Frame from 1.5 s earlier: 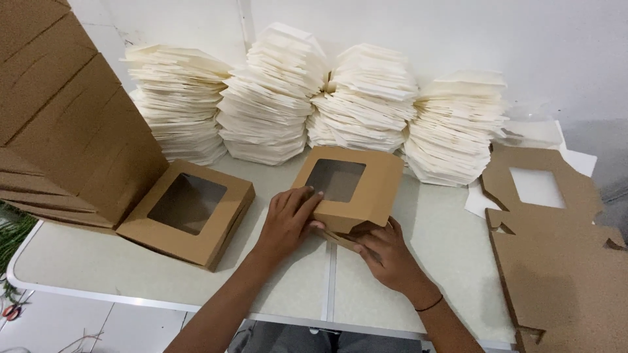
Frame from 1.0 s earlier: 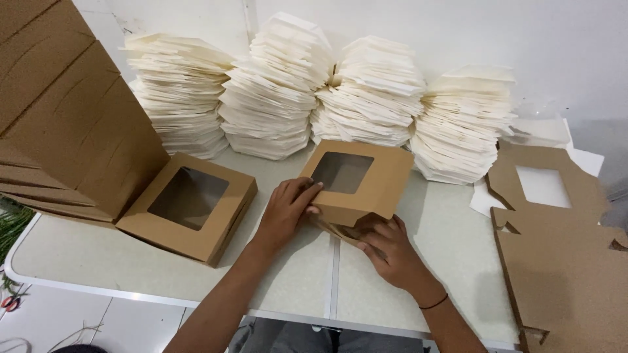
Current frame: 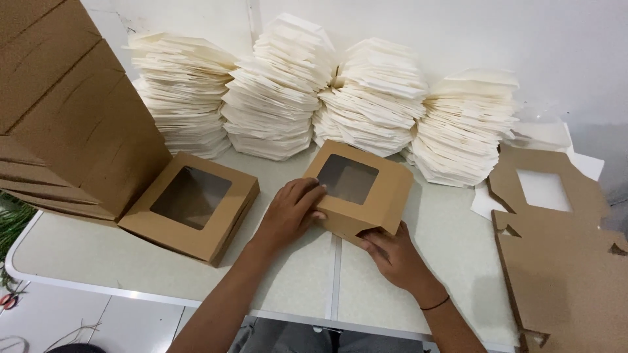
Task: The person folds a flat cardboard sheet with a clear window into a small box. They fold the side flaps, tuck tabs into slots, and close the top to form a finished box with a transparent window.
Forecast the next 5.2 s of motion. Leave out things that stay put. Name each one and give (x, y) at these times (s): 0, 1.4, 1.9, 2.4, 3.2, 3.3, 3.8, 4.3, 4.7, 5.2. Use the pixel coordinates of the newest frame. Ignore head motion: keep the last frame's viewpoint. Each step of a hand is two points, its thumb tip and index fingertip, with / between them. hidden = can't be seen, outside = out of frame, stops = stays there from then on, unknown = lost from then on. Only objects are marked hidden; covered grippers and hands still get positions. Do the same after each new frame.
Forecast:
brown cardboard box with clear window: (357, 190) (355, 190) (353, 188) (347, 189) (347, 190) (347, 191) (351, 191) (361, 222) (346, 218) (328, 230)
left hand: (326, 212)/(322, 188) (344, 225)/(346, 202) (352, 237)/(341, 196) (358, 239)/(333, 196) (351, 237)/(334, 195) (352, 237)/(335, 195) (345, 228)/(348, 198) (321, 214)/(324, 195) (304, 188)/(300, 164) (293, 177)/(313, 170)
right hand: (364, 245)/(356, 235) (359, 240)/(354, 236) (360, 239)/(354, 233) (360, 244)/(350, 241) (357, 245)/(349, 239) (356, 245)/(349, 237) (400, 219)/(407, 189) (419, 195)/(405, 191) (389, 192)/(379, 182) (372, 237)/(388, 196)

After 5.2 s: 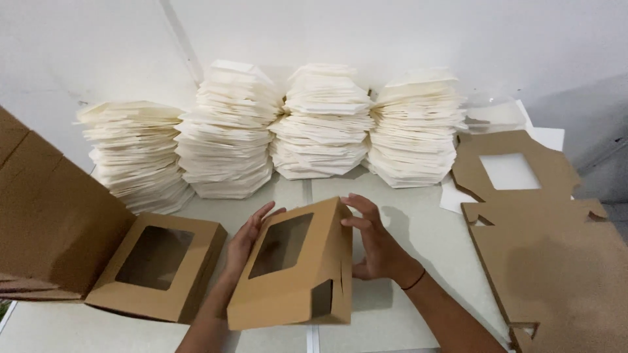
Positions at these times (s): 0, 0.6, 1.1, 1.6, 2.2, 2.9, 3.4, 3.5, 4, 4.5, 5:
brown cardboard box with clear window: (292, 263) (320, 215) (315, 215) (312, 208) (326, 209) (329, 216) (330, 214) (328, 214) (328, 212) (333, 219) (320, 177)
left hand: (251, 217)/(274, 202) (250, 191)/(290, 178) (254, 192)/(285, 176) (269, 213)/(274, 177) (281, 203)/(285, 179) (292, 207)/(286, 180) (285, 200)/(290, 189) (287, 202)/(289, 192) (280, 201)/(280, 206) (272, 211)/(289, 188) (280, 211)/(269, 178)
right hand: (335, 262)/(337, 219) (362, 226)/(359, 208) (335, 239)/(346, 210) (366, 244)/(366, 180) (367, 229)/(357, 186) (369, 219)/(355, 203) (366, 223)/(349, 209) (368, 224)/(346, 211) (341, 272)/(348, 220) (339, 272)/(361, 251) (342, 237)/(362, 218)

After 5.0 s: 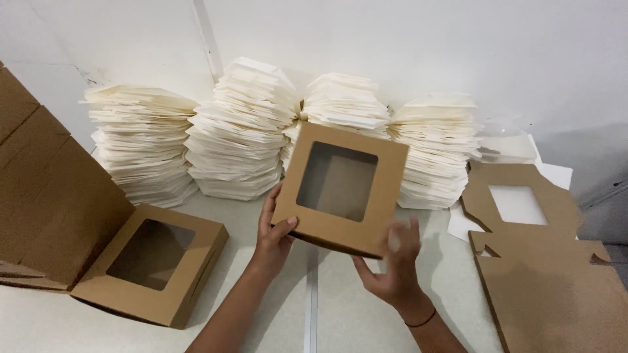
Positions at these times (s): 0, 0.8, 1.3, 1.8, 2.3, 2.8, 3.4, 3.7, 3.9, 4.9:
brown cardboard box with clear window: (341, 189) (344, 198) (341, 196) (348, 194) (349, 198) (345, 201) (324, 208) (335, 224) (337, 217) (334, 212)
left hand: (295, 219)/(285, 183) (298, 208)/(303, 192) (293, 214)/(311, 219) (310, 254)/(292, 201) (296, 251)/(304, 214) (284, 242)/(297, 206) (248, 213)/(278, 195) (264, 194)/(292, 191) (271, 193)/(302, 191) (275, 200)/(287, 192)
right hand: (354, 254)/(382, 238) (355, 259)/(399, 201) (369, 255)/(389, 221) (400, 256)/(413, 218) (410, 254)/(410, 215) (403, 259)/(405, 219) (356, 257)/(393, 210) (383, 259)/(405, 204) (374, 242)/(396, 214) (362, 244)/(379, 215)

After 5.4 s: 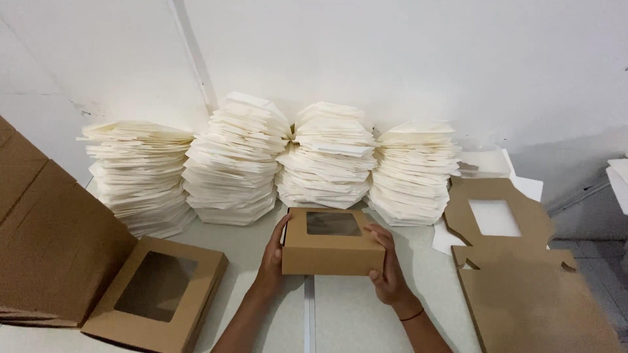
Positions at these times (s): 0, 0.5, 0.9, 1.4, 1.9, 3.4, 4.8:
brown cardboard box with clear window: (332, 240) (334, 240) (335, 244) (340, 248) (336, 245) (355, 240) (343, 285)
left hand: (277, 251)/(291, 212) (283, 261)/(295, 218) (284, 247)/(295, 213) (295, 254)/(295, 213) (299, 246)/(295, 215) (301, 253)/(312, 228) (284, 231)/(309, 227)
right hand: (373, 271)/(371, 234) (379, 262)/(365, 236) (385, 247)/(365, 244) (381, 237)/(379, 216) (379, 238)/(376, 217) (406, 227)/(406, 209) (378, 239)/(368, 227)

